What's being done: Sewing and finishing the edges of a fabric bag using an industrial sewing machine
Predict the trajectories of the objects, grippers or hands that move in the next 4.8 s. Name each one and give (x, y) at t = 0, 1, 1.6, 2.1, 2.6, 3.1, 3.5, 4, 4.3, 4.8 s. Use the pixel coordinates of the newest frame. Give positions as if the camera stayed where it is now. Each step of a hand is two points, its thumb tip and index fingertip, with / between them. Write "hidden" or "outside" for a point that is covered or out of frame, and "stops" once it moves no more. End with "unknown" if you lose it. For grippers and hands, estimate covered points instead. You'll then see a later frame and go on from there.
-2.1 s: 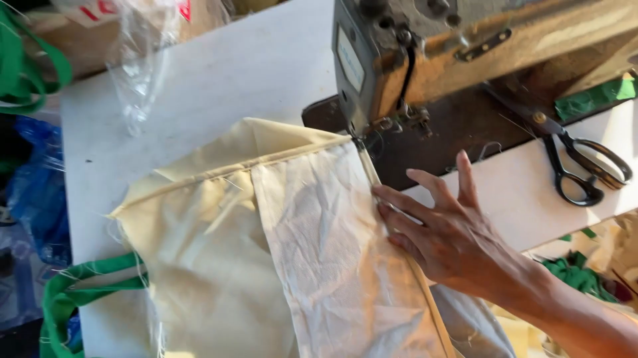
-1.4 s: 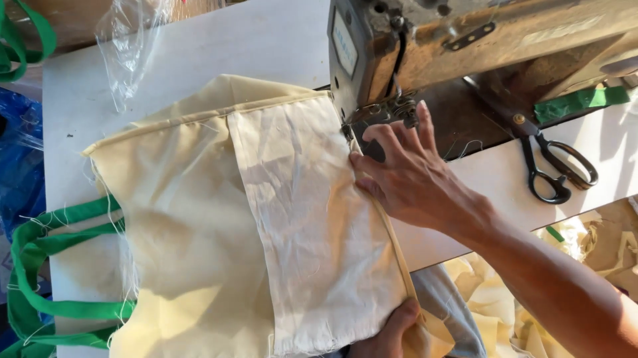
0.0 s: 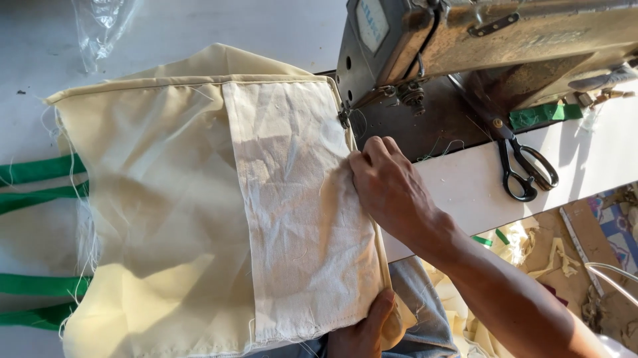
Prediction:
cream fabric bag with green handles: (229, 207) (229, 190) (233, 188) (237, 177) (234, 178) (229, 172) (229, 173) (226, 173) (224, 168) (217, 140)
left hand: (395, 304)/(376, 280) (389, 267)/(376, 254) (395, 263)/(378, 248) (396, 228)/(398, 225) (393, 224)/(386, 219) (390, 234)/(376, 224) (398, 235)/(384, 227) (396, 238)/(372, 227) (385, 241)/(361, 230) (381, 207)/(372, 195)
right hand: (354, 169)/(358, 165) (365, 164)/(360, 165) (360, 173)/(355, 164) (361, 166)/(353, 158) (372, 175)/(361, 169) (374, 185)/(362, 182) (366, 188)/(362, 182) (370, 188)/(364, 180) (366, 186)/(361, 177) (362, 164)/(351, 144)

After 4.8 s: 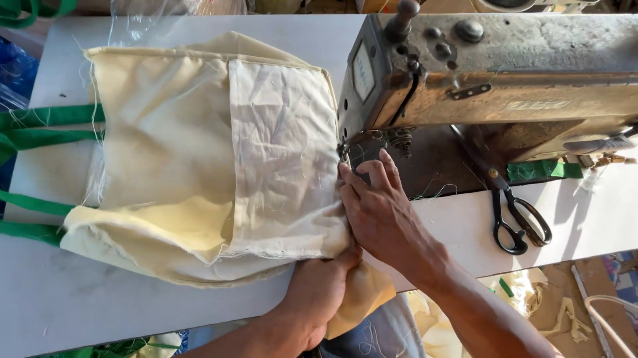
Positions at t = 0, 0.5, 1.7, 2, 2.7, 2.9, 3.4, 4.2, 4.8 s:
cream fabric bag with green handles: (219, 164) (221, 165) (234, 147) (238, 144) (245, 139) (244, 137) (238, 136) (245, 122) (250, 112)
left hand: (362, 245)/(358, 231) (358, 230)/(356, 227) (364, 238)/(368, 233) (363, 245)/(362, 246) (350, 213)/(350, 190) (349, 219)/(352, 188) (347, 213)/(349, 183) (341, 196)/(349, 171) (340, 177)/(348, 170)
right hand: (351, 201)/(343, 182) (348, 191)/(345, 171) (363, 237)/(354, 218) (368, 240)/(355, 221) (371, 241)/(357, 228) (372, 240)/(359, 229) (368, 236)/(358, 230) (371, 214)/(360, 214) (364, 194)/(361, 192)

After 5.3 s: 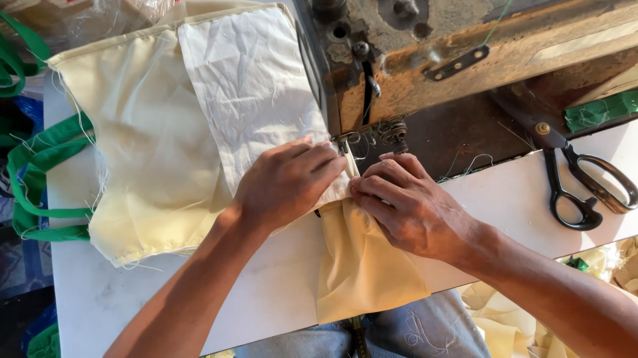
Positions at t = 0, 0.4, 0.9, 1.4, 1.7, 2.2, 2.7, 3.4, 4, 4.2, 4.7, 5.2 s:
cream fabric bag with green handles: (204, 134) (200, 137) (206, 134) (206, 129) (207, 129) (191, 120) (197, 129) (201, 128) (203, 130) (202, 130) stops
left hand: (323, 158)/(334, 166) (349, 155)/(337, 171) (339, 188)/(348, 169) (326, 211)/(342, 175) (324, 215)/(313, 214) (313, 196)/(311, 203) (322, 234)/(313, 237) (328, 169)/(333, 175) (343, 157)/(329, 182) (331, 165)/(326, 193) (325, 161)/(322, 184) (342, 192)/(343, 179)
right hand: (361, 198)/(355, 193) (362, 202)/(353, 192) (361, 207)/(358, 199) (360, 209)/(351, 200) (371, 193)/(355, 197) (379, 176)/(356, 180) (353, 211)/(348, 204) (362, 211)/(355, 204) (358, 218)/(357, 211) (360, 221)/(353, 209) (362, 232)/(353, 225) (359, 232)/(366, 237)

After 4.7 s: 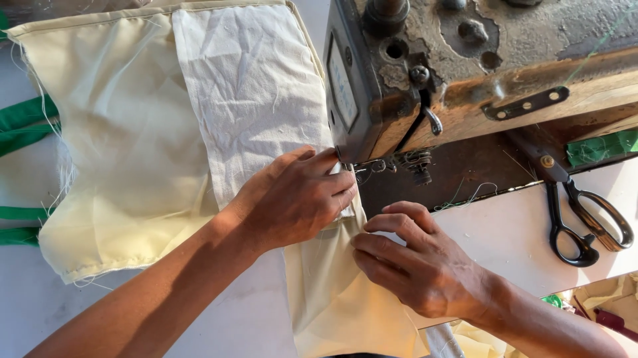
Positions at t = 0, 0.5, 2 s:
cream fabric bag with green handles: (194, 137) (192, 138) (192, 99)
left hand: (330, 178)/(325, 203) (345, 212)/(347, 198) (331, 163)/(333, 160)
right hand: (373, 265)/(359, 253) (368, 263)/(372, 266) (371, 219)/(351, 202)

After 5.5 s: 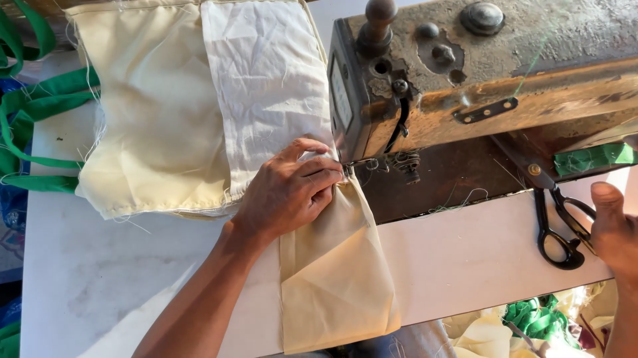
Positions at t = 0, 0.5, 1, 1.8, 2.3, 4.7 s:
left hand: (327, 174)/(339, 180) (307, 186)/(326, 174) (301, 180)/(325, 165) (170, 211)/(180, 196) (229, 227)/(240, 208) (152, 205)/(164, 183)
right hand: (591, 197)/(623, 214) (616, 227)/(617, 217) (541, 241)/(573, 209) (404, 323)/(406, 295) (419, 311)/(422, 285) (588, 243)/(589, 215)

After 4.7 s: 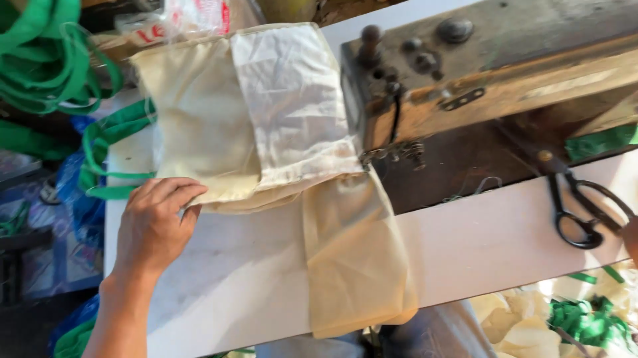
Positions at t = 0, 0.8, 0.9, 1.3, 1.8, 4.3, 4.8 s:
cream fabric bag with green handles: (249, 121) (230, 316) (249, 353) outside (226, 169) (316, 300) (333, 321)
left hand: (198, 208)/(207, 190) outside outside outside (365, 202)/(322, 166) unknown
right hand: (602, 226)/(600, 197) outside/(301, 328) outside (229, 316)/(227, 316) (440, 111)/(462, 118) outside outside

